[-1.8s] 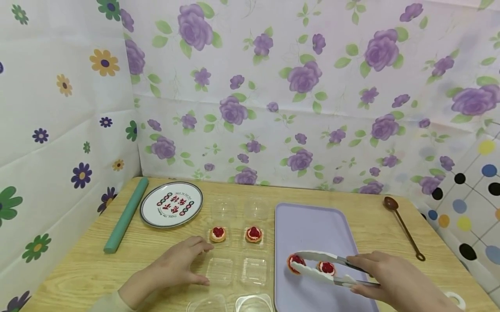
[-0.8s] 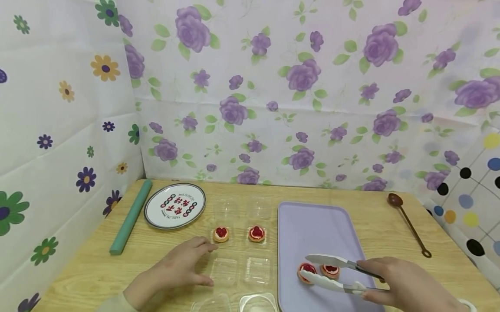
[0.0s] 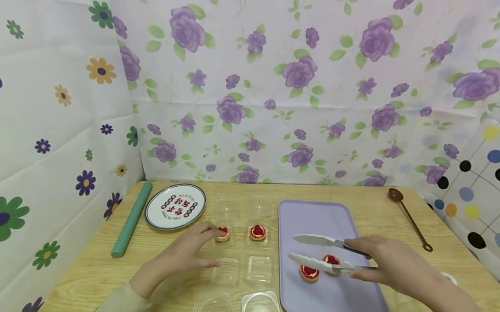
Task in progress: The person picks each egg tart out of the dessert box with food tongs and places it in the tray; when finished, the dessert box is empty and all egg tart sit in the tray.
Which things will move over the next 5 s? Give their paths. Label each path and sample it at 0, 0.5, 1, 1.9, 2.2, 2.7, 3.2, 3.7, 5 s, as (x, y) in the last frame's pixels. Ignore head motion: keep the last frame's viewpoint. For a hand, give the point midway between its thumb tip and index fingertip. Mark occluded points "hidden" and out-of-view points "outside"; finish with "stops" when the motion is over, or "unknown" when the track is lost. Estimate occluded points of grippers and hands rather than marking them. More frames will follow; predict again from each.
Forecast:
white-tipped metal food tongs: (345, 257) (328, 239) (307, 230) (295, 230) (294, 231) (305, 225) (330, 225) (352, 233) (373, 250)
red-topped egg tart: (258, 232) (258, 232) (258, 232) (258, 232) (256, 233) (264, 226) (284, 221) (304, 227) (324, 244)
left hand: (222, 246) (239, 227) (248, 224) stops
right hand: (341, 257) (324, 238) (304, 230) (294, 234) (293, 233) (302, 227) (326, 226) (348, 234) (368, 252)

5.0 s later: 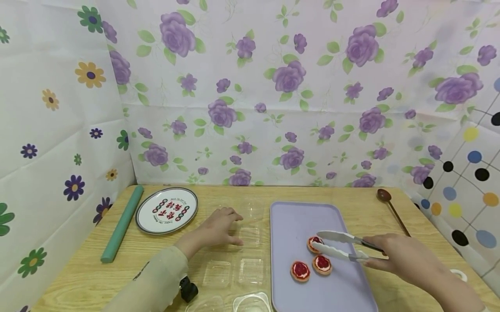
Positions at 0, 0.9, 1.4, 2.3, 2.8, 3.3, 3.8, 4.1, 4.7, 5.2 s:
white-tipped metal food tongs: (362, 249) (351, 229) (332, 224) (277, 227) (256, 228) (249, 229) (246, 229) stops
left hand: (241, 229) (225, 222) (211, 229) (203, 234) stops
right hand: (357, 251) (347, 231) (328, 226) (275, 226) (255, 228) (247, 232) (244, 230) (243, 229) (243, 232) (242, 227)

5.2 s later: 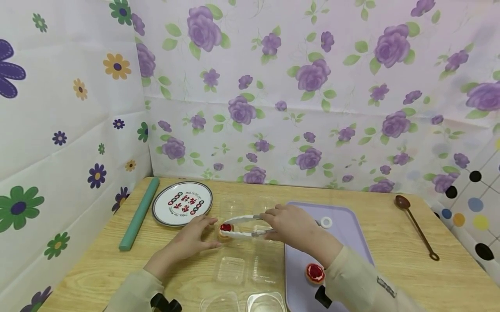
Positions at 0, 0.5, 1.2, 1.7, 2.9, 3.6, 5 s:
white-tipped metal food tongs: (261, 225) (282, 216) (328, 219) (347, 236) (355, 253) (368, 252) (415, 257)
red-topped egg tart: (226, 231) (242, 215) (281, 214) (300, 229) (309, 245) stops
right hand: (259, 226) (280, 216) (323, 221) (343, 239) (350, 255) (361, 253) (409, 254)

